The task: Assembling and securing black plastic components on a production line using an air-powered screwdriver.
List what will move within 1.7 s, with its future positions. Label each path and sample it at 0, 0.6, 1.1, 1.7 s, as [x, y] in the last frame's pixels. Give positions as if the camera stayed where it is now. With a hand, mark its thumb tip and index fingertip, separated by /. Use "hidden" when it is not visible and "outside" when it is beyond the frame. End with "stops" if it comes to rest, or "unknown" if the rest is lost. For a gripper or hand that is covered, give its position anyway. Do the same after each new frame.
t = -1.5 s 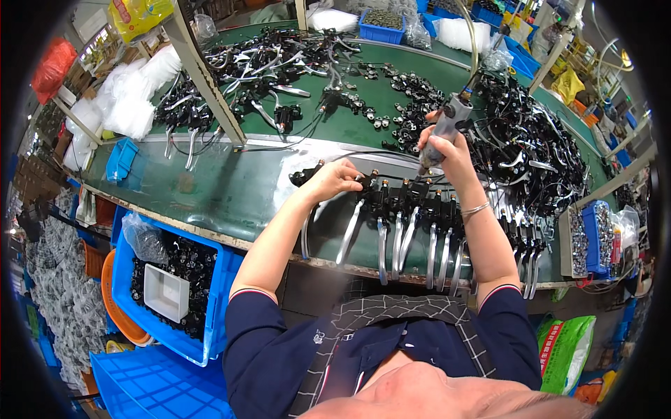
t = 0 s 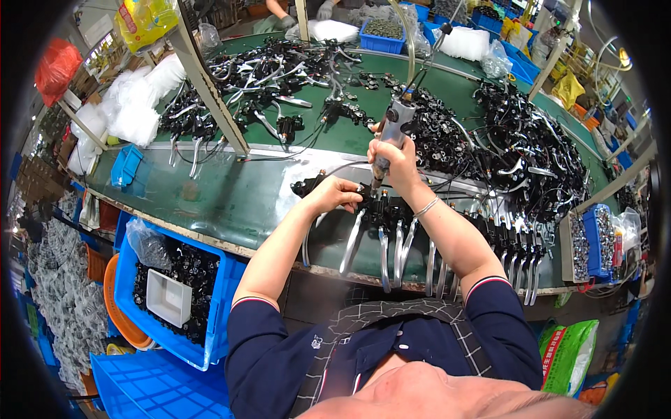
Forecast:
gray air-powered screwdriver: [393, 131] [410, 122] [475, 130] [447, 113]
black brake assembly with silver lever: [361, 214] [352, 214] [385, 237] [385, 237]
left hand: [360, 198]/[363, 198] [346, 200]/[348, 191] [383, 155]/[380, 153] [352, 190]/[347, 187]
right hand: [376, 145]/[374, 134] [397, 130]/[395, 115] [468, 145]/[474, 132] [542, 250]/[547, 247]

